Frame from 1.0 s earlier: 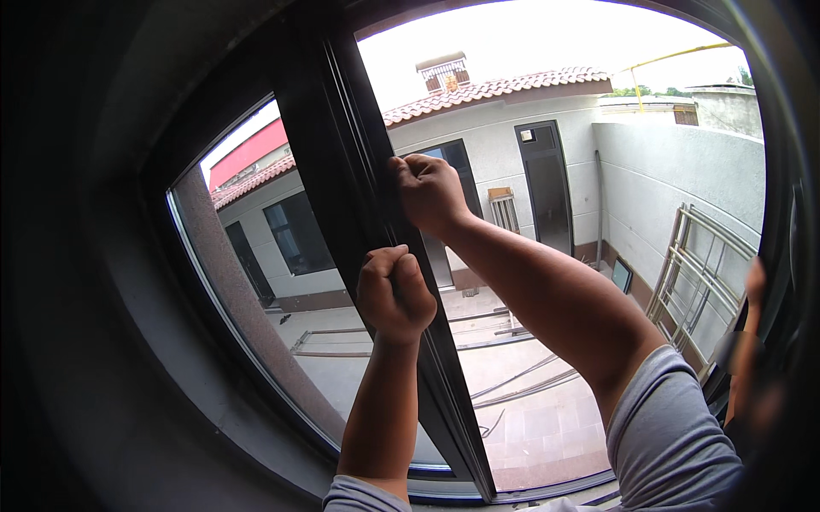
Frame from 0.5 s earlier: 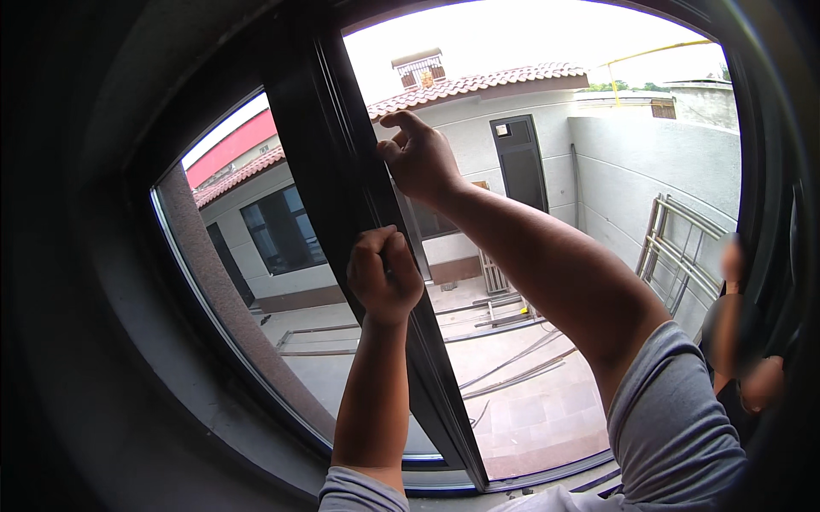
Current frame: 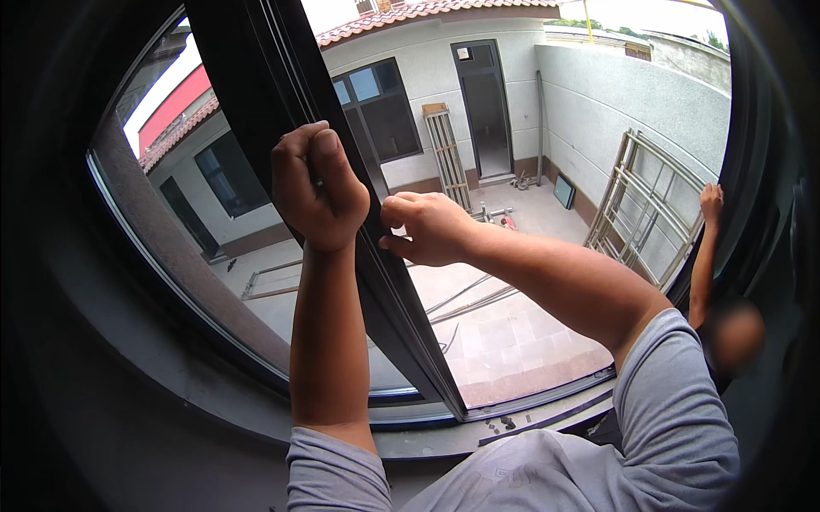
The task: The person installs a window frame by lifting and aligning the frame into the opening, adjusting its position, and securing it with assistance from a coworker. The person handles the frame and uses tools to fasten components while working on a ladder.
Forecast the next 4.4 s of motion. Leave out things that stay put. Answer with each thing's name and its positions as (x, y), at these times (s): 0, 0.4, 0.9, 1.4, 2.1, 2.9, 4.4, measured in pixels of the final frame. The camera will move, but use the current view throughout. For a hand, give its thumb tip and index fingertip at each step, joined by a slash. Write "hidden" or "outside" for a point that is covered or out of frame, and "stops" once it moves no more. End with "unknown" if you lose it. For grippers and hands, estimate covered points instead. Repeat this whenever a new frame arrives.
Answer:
left hand: (324, 135)/(325, 129) (334, 135)/(334, 129) (341, 147)/(338, 140) (341, 156)/(340, 150) (349, 154)/(348, 152) (346, 150)/(348, 146) (312, 156)/(309, 150)
right hand: (387, 243)/(394, 223) (397, 247)/(404, 214) (364, 152)/(350, 129) (330, 82)/(317, 54) (328, 87)/(320, 74) (340, 84)/(322, 58) (680, 237)/(678, 244)

